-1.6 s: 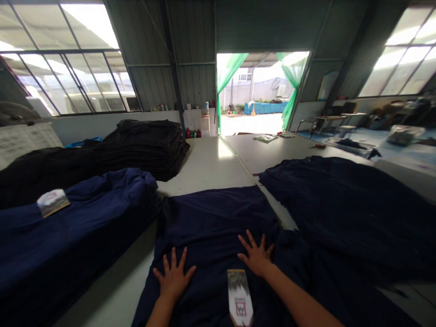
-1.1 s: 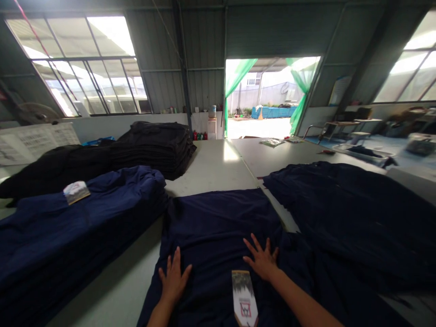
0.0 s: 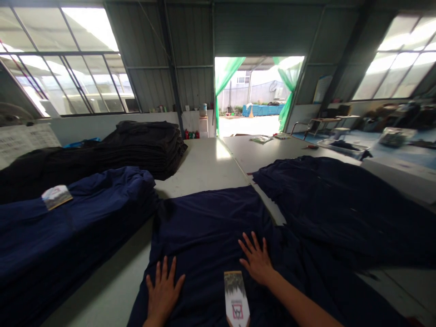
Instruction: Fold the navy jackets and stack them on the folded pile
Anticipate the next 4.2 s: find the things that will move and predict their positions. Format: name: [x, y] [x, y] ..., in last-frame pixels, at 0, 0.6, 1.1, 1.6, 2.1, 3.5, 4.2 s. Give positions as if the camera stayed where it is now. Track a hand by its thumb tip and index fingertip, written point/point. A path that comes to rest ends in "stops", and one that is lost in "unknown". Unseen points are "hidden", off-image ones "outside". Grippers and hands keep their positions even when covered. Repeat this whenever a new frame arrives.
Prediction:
navy jacket with hang tags: [213, 254] [211, 248] [213, 248] [217, 252] [217, 250] [210, 251] [231, 254]
left hand: [181, 276]/[173, 259] [193, 276]/[187, 257] [199, 279]/[196, 258] [203, 302]/[198, 267] [198, 310]/[199, 274] [233, 295]/[239, 281] [290, 293]/[291, 260]
right hand: [240, 258]/[238, 240] [238, 264]/[238, 245] [244, 268]/[242, 245] [249, 290]/[237, 255] [246, 269]/[243, 247] [283, 271]/[274, 247] [321, 272]/[306, 251]

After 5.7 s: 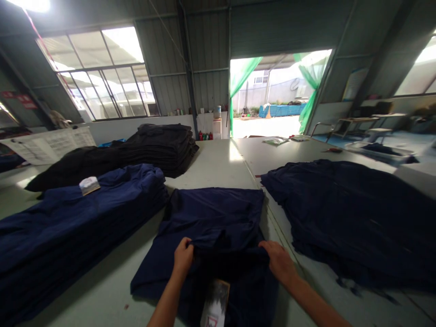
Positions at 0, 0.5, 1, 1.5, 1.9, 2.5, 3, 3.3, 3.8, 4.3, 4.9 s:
right hand: [275, 257]/[259, 249] [271, 244]/[260, 239] [249, 228]/[245, 227] [256, 222]/[255, 219] [279, 270]/[257, 246] [271, 260]/[261, 254] [237, 254]/[235, 236] [239, 265]/[235, 244] [243, 264]/[240, 248] [245, 273]/[239, 270] [269, 297]/[256, 279]

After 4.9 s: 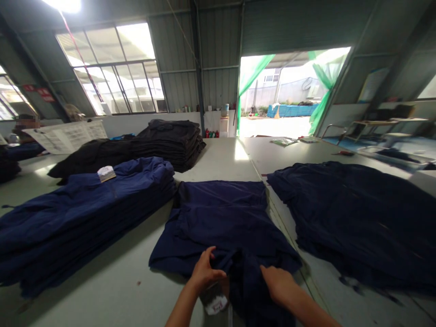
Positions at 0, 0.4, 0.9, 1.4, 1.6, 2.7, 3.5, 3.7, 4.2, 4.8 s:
left hand: [221, 277]/[218, 255] [192, 256]/[189, 249] [199, 271]/[198, 245] [223, 280]/[226, 275] [218, 264]/[223, 265] [199, 287]/[207, 272] [182, 266]/[188, 256] [179, 264]/[184, 258] [180, 273]/[187, 253] [183, 266]/[193, 259]
right hand: [272, 285]/[259, 268] [243, 234]/[241, 216] [255, 262]/[246, 250] [238, 273]/[234, 272] [234, 274]/[231, 268] [246, 263]/[248, 253] [265, 249]/[261, 246] [269, 251]/[262, 245] [271, 261]/[261, 253] [269, 260]/[256, 241]

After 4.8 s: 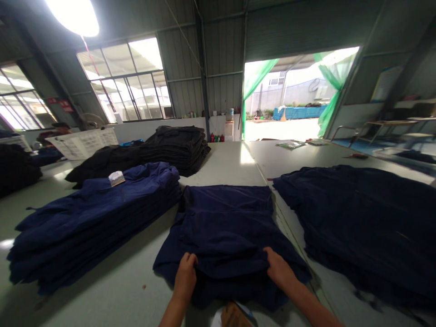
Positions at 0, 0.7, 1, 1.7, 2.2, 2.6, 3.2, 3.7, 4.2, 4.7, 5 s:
navy jacket with hang tags: [229, 243] [229, 243] [228, 245] [229, 245] [231, 250] [234, 249] [230, 236] [227, 252] [218, 249] [220, 236] [224, 238]
left hand: [187, 273]/[197, 266] [208, 257]/[214, 253] [204, 286]/[204, 250] [221, 283]/[218, 256] [206, 305]/[218, 277] [192, 306]/[214, 274] [193, 256]/[202, 252] [188, 253]/[195, 256] [190, 224]/[195, 224] [189, 218]/[196, 213] [202, 225]/[207, 215]
right hand: [276, 270]/[261, 250] [249, 256]/[245, 256] [247, 269]/[241, 250] [241, 283]/[236, 261] [252, 300]/[241, 265] [275, 310]/[245, 277] [267, 259]/[254, 254] [288, 253]/[271, 250] [251, 217]/[242, 215] [239, 210]/[232, 207] [240, 223]/[238, 213]

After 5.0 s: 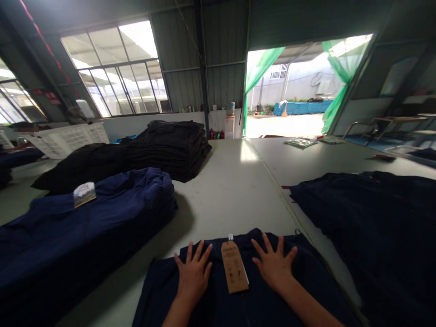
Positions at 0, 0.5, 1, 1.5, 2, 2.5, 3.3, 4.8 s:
navy jacket with hang tags: [235, 283] [235, 282] [238, 283] [233, 278] [236, 278] [238, 281] [232, 285] outside
left hand: [204, 263]/[209, 246] [201, 268]/[200, 248] [223, 255]/[219, 249] [213, 262]/[220, 250] [221, 264]/[221, 252] [214, 274]/[218, 257] [186, 289]/[184, 268] outside/[144, 321]
right hand: [256, 256]/[251, 239] [255, 258]/[250, 242] [232, 260]/[224, 254] [225, 230]/[231, 233] [225, 228]/[224, 230] [233, 258]/[226, 256] [237, 268]/[235, 250] outside/[197, 308]

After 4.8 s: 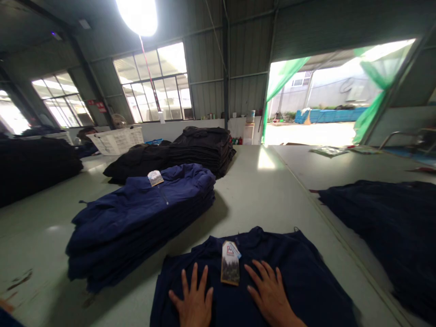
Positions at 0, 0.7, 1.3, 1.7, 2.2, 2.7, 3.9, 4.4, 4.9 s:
navy jacket with hang tags: [245, 282] [248, 283] [248, 283] [243, 285] [215, 283] [179, 277] [151, 206] stops
left hand: [204, 289]/[206, 267] [207, 292]/[205, 272] [195, 276]/[191, 254] [191, 281]/[193, 269] [155, 295]/[158, 284] [100, 300]/[108, 287] [107, 191]/[106, 195] [119, 189]/[114, 184] [150, 192]/[149, 182]
right hand: [249, 285]/[244, 267] [277, 268]/[276, 252] [272, 258]/[268, 237] [277, 262]/[269, 255] [254, 249]/[246, 236] [226, 228]/[223, 218] [181, 169]/[180, 163] [175, 173]/[175, 161] [155, 184]/[160, 176]

